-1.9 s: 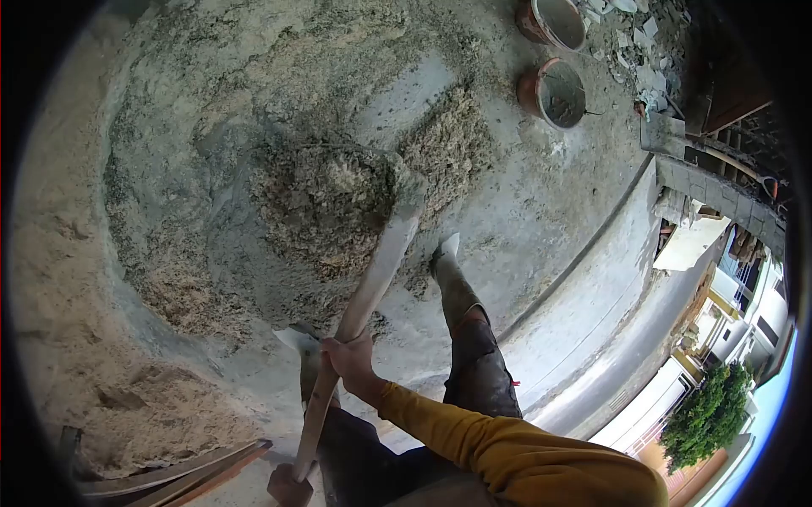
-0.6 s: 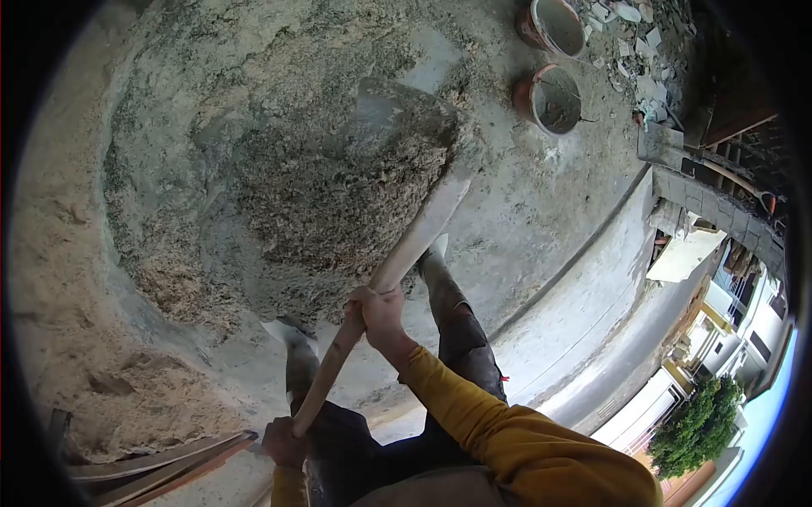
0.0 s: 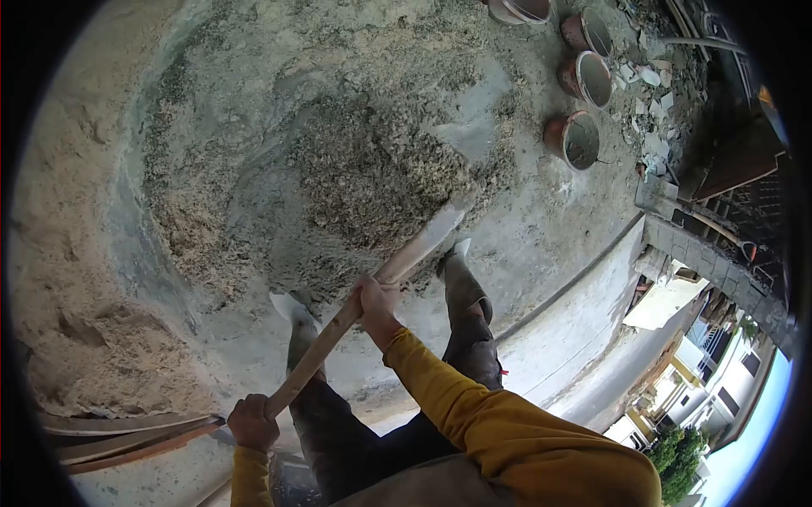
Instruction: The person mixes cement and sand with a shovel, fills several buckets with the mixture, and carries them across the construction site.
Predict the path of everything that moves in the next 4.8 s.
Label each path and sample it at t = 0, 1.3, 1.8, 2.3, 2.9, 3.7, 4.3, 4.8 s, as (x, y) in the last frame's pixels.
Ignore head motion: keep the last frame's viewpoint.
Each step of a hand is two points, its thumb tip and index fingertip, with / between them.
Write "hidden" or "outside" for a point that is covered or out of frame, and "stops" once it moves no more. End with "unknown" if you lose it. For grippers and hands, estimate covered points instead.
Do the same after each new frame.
hoe with long wooden handle: (396, 269) (405, 255) (376, 237) (376, 237) (361, 225) (373, 284) (447, 243) (471, 231)
left hand: (269, 410)/(268, 405) (390, 476)/(386, 463) (297, 419)/(294, 405) (363, 455)/(357, 445) (368, 449)/(359, 438) (266, 433)/(264, 423) (390, 438)/(384, 430) (390, 236)/(396, 231)
right hand: (362, 277)/(367, 281) (384, 272)/(388, 280) (359, 239)/(358, 245) (356, 253)/(362, 257) (345, 236)/(347, 244) (351, 290)/(351, 294) (430, 249)/(433, 255) (488, 214)/(488, 217)

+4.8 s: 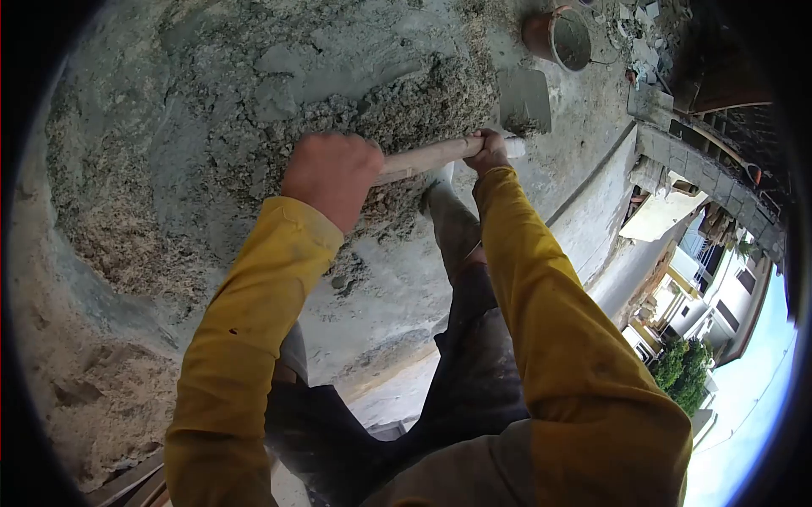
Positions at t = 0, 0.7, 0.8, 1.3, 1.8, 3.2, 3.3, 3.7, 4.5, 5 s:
hoe with long wooden handle: (459, 150) (401, 282) (473, 261) (289, 332) (332, 345) (344, 234) (355, 200) (344, 223) (387, 326) (325, 154)
left hand: (337, 180)/(345, 169) (244, 431)/(243, 425) (307, 390)/(308, 376) (181, 506)/(173, 491) outside (513, 414)/(502, 410) (513, 411)/(501, 406) (499, 414)/(488, 409) (364, 484)/(358, 479) (431, 395)/(413, 379)
right hand: (475, 126)/(475, 131) (369, 282)/(372, 286) (457, 241)/(458, 247) (284, 274)/(295, 271) (288, 357)/(301, 366) (332, 257)/(342, 260) (333, 239)/(341, 241) (343, 253)/(350, 249) (344, 382)/(353, 382) (290, 158)/(299, 166)

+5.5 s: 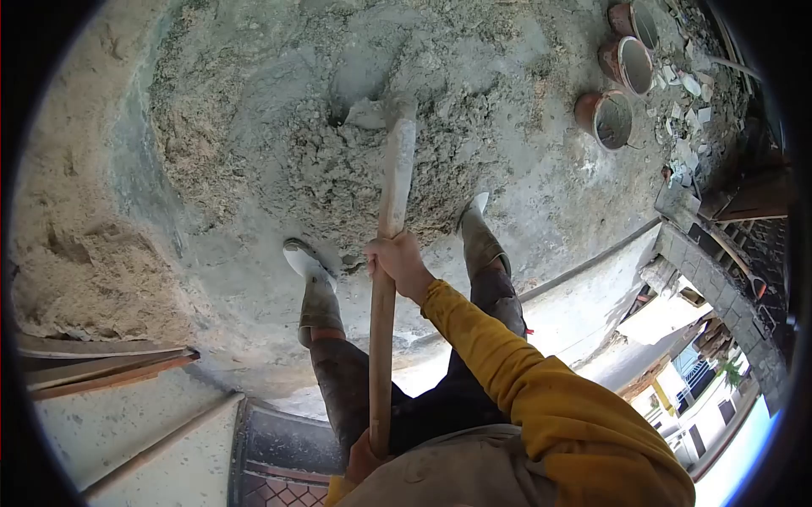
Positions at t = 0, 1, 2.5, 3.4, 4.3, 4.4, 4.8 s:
hoe with long wooden handle: (391, 228) (401, 241) (532, 100) (558, 116) (375, 252) (390, 261) (526, 236)
left hand: (391, 448)/(382, 433) (340, 446)/(330, 435) (460, 183)/(461, 162) (469, 188)/(474, 173) (255, 404)/(253, 403) (261, 403)/(260, 401) (440, 260)/(450, 250)
right hand: (370, 241)/(373, 248) (373, 250)/(380, 254) (519, 92)/(517, 94) (540, 108)/(542, 113) (312, 297)/(319, 294) (331, 303)/(336, 305) (517, 218)/(517, 220)

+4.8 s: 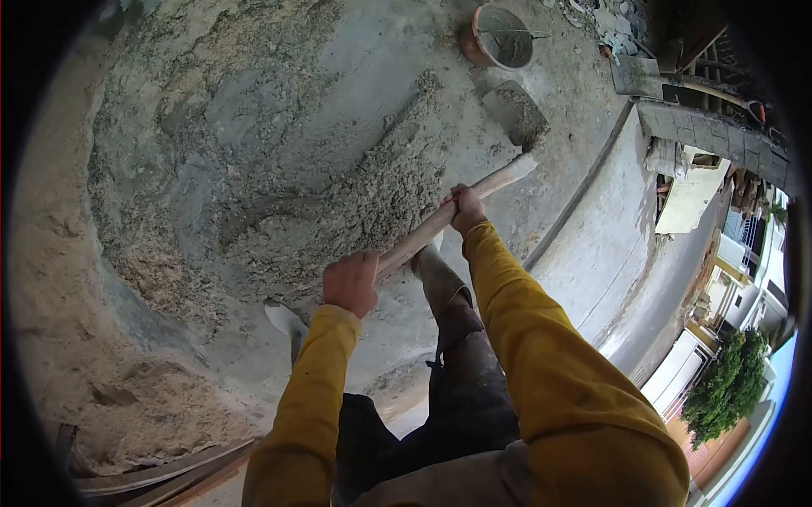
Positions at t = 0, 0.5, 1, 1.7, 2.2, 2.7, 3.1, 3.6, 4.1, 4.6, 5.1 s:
hoe with long wooden handle: (457, 207) (269, 289) (275, 344) (259, 317) (213, 381) (270, 362) (272, 245) (364, 221) (252, 285) (288, 160) (281, 281)
left hand: (364, 283)/(368, 268) (197, 365)/(196, 356) (196, 443)/(193, 438) (159, 339)/(169, 336) (149, 455)/(146, 449) outside (416, 432)/(403, 425) (520, 334)/(509, 332) (511, 279)/(495, 279) (529, 120)/(517, 130) (387, 118)/(388, 130)
right hand: (450, 191)/(450, 193) (289, 259)/(288, 262) (228, 375)/(229, 377) (285, 281)/(283, 284) (201, 370)/(201, 375) (250, 368)/(258, 375) (264, 249)/(268, 246) (349, 219)/(356, 222) (243, 311)/(246, 305) (293, 186)/(292, 177) (289, 289)/(288, 285)

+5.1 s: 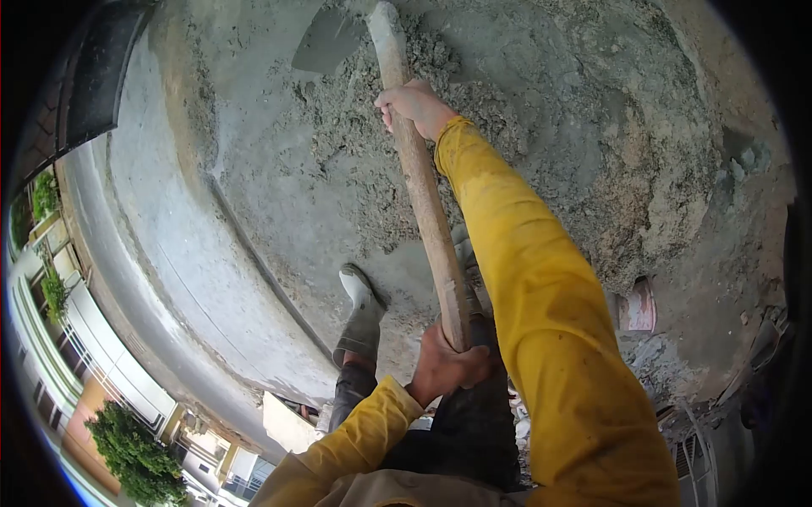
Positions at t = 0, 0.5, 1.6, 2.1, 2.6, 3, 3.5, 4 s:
hoe with long wooden handle: (406, 127) (541, 229) (518, 186) (476, 283) (368, 332) (423, 302) (419, 256) (421, 243)
left hand: (486, 348)/(476, 332) (565, 489)/(576, 465) (642, 463)/(644, 428) (344, 422)/(347, 404) (236, 409)/(241, 393) (297, 421)/(318, 398) (283, 382)/(288, 354) (360, 298)/(365, 266)
right hand: (384, 108)/(390, 112) (500, 258)/(509, 231) (504, 200)/(513, 196) (459, 268)/(478, 267) (339, 316)/(364, 313) (410, 289)/(428, 290) (406, 232)/(416, 234) outside

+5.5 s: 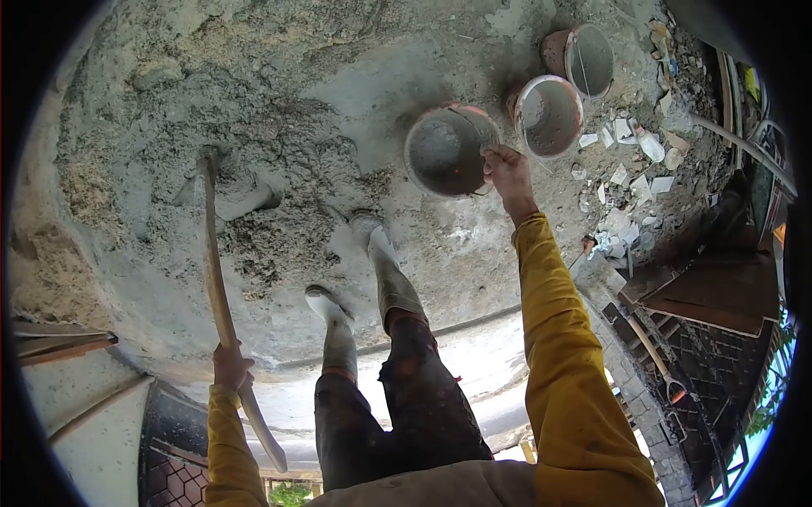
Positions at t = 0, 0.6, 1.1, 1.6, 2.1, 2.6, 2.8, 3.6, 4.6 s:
hoe with long wooden handle: (216, 285) (213, 279) (210, 269) (211, 276) (219, 301) (220, 304) (218, 292) (227, 304) (276, 287)
wide cement-coated orange bucket: (452, 151) (430, 84) stops
reddish bucket with pale rim: (546, 115) (546, 115) (546, 115) (519, 155) (460, 182) (454, 175) stops
left hand: (251, 361)/(237, 344) (250, 362)/(238, 345) (248, 364)/(236, 346) (249, 363)/(237, 344) (250, 353)/(238, 338) (251, 352)/(239, 338) (251, 354)/(240, 338) (258, 348)/(248, 337) (325, 396)/(318, 388)
right hand: (482, 153)/(477, 154) (488, 110)/(480, 107) (538, 140)/(529, 138) (505, 185)/(512, 184) (504, 188)/(495, 180) (482, 221)/(475, 215) (479, 233)/(473, 234) (263, 261)/(270, 253) (241, 322)/(247, 318)

